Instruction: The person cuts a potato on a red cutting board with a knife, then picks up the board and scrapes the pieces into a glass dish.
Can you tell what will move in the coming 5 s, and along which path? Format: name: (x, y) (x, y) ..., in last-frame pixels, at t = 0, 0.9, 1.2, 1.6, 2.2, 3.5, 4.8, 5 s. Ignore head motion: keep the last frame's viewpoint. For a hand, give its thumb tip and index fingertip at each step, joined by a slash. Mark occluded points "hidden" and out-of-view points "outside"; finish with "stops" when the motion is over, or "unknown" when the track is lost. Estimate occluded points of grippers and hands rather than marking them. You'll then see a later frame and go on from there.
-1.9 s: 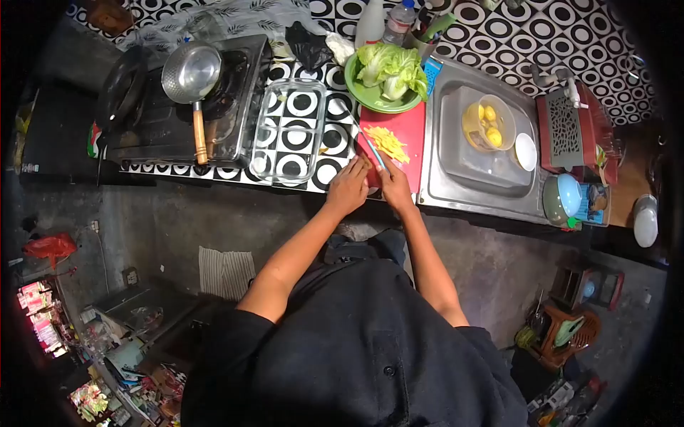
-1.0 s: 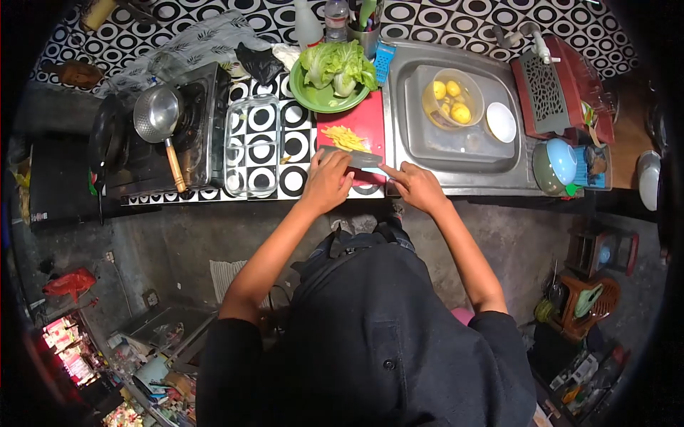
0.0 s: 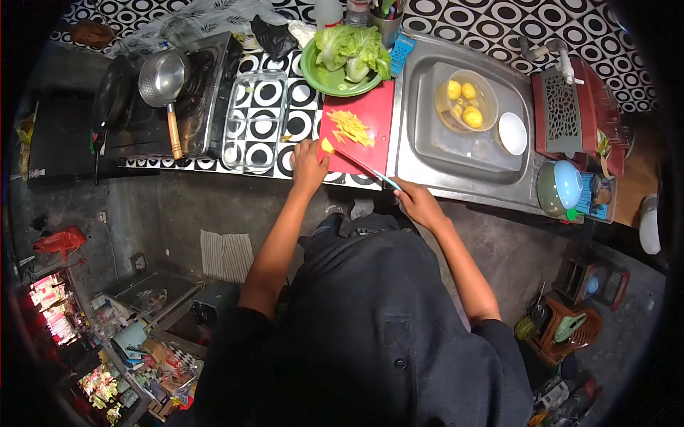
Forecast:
kitchen knife with light blue handle: (364, 168) (357, 174) (357, 172) (356, 171) (350, 165) (344, 168) stops
right hand: (398, 192)/(391, 177) (387, 205)/(383, 188) (386, 203)/(383, 186) (383, 199)/(380, 182) (376, 195)/(374, 178) (367, 201)/(366, 185) (358, 206)/(359, 188) (358, 205)/(359, 188)

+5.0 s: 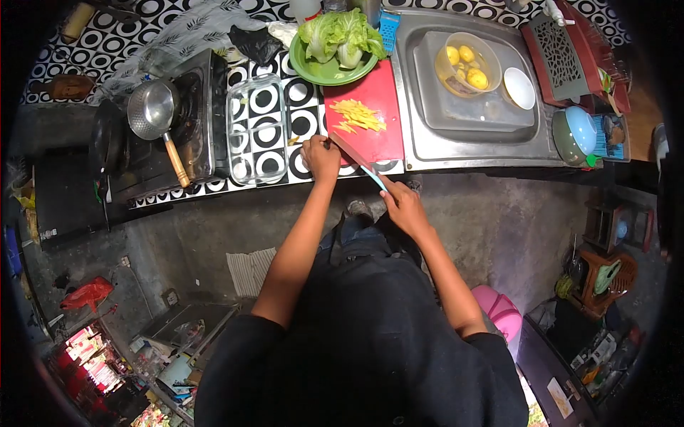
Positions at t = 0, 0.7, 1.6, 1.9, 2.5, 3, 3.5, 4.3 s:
kitchen knife with light blue handle: (358, 160) (358, 159) (358, 159) (358, 158) (358, 157) (356, 156) (353, 154) (344, 144)
left hand: (334, 142)/(323, 139) (333, 143)/(301, 135) unknown
right hand: (384, 193)/(381, 175) (385, 191)/(381, 171) (384, 189)/(381, 171) (384, 187)/(381, 170) (383, 185)/(379, 165) (382, 185)/(379, 165) (378, 182)/(375, 160) (368, 171)/(365, 152)

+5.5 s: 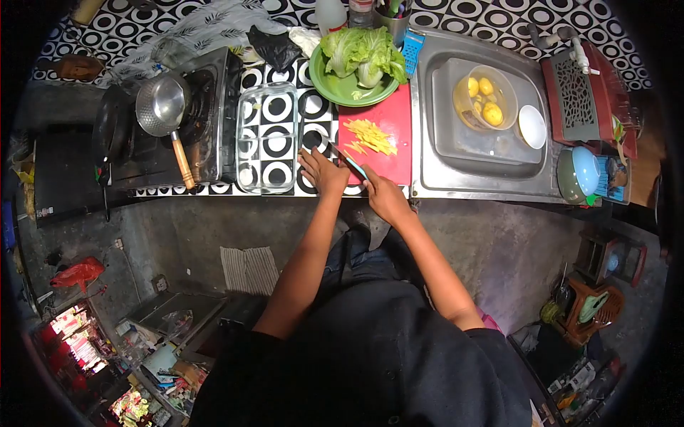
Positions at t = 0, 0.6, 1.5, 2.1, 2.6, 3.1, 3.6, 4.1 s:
kitchen knife with light blue handle: (346, 159) (336, 151) (363, 176) (370, 176) (384, 168) (401, 155) (404, 146) (403, 131)
left hand: (341, 164)/(311, 148) (342, 164)/(311, 148) (344, 159)/(310, 147) (343, 160)/(311, 148) (363, 181)/(366, 171) (380, 168)/(382, 153) (382, 156)/(383, 139) (343, 141)/(338, 123)
right hand: (365, 183)/(365, 165) (356, 176)/(355, 157) (383, 204)/(383, 185) (393, 207)/(392, 187) (417, 195)/(405, 173) (434, 173)/(417, 157) (435, 163)/(420, 147) (442, 154)/(431, 134)

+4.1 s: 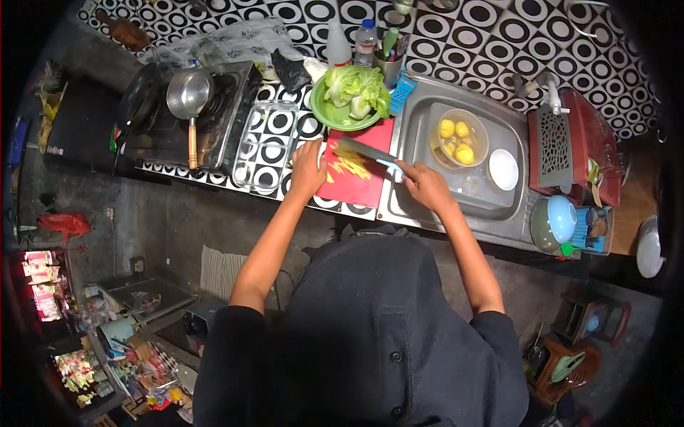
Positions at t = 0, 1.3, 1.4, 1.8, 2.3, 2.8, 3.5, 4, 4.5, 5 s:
kitchen knife with light blue handle: (374, 155) (337, 196) (336, 197) (335, 197) (334, 194) stops
left hand: (323, 155)/(322, 140) (327, 192)/(323, 177) (325, 194)/(324, 180) stops
right hand: (406, 179)/(398, 161) (352, 228)/(355, 213) (350, 228)/(354, 213) (349, 227)/(353, 210) (346, 228)/(350, 211) (346, 227)/(349, 209) (351, 238)/(346, 207) (351, 239)/(346, 206) (351, 237)/(345, 206) (352, 232)/(346, 204)

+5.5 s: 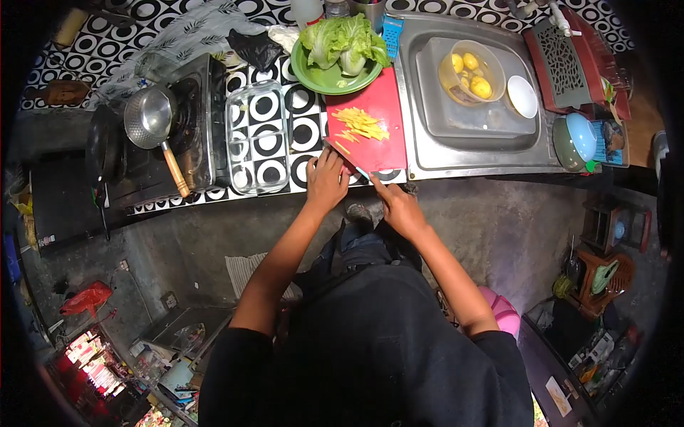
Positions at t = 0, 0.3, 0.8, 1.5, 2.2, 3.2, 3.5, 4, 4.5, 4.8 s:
kitchen knife with light blue handle: (352, 163) (351, 161) (347, 159) (347, 158) (347, 159) (346, 158) (346, 158) (344, 156) (338, 153) (338, 152)
right hand: (388, 203)/(372, 174) (386, 202)/(371, 172) (383, 197)/(368, 169) (380, 192)/(368, 168) (378, 190)/(368, 168) (380, 191)/(368, 167) (377, 190)/(367, 166) (375, 187)/(364, 163) (370, 184)/(359, 161) (369, 182)/(359, 160)

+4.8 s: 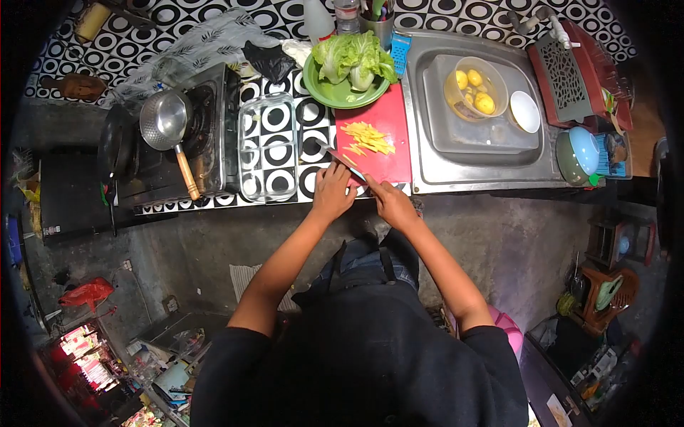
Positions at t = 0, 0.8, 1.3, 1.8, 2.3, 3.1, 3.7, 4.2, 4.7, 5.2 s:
kitchen knife with light blue handle: (345, 164) (336, 155) (335, 153) (331, 151) (326, 146) (331, 144) (338, 151) (340, 146) (336, 156) (336, 159)
right hand: (375, 195)/(366, 172) (366, 188)/(359, 167) (364, 186)/(358, 166) (365, 184)/(353, 160) (351, 173)/(344, 151) (357, 167)/(352, 148) (368, 176)/(359, 154) (366, 165)/(355, 148) (366, 180)/(356, 160) (366, 187)/(356, 168)

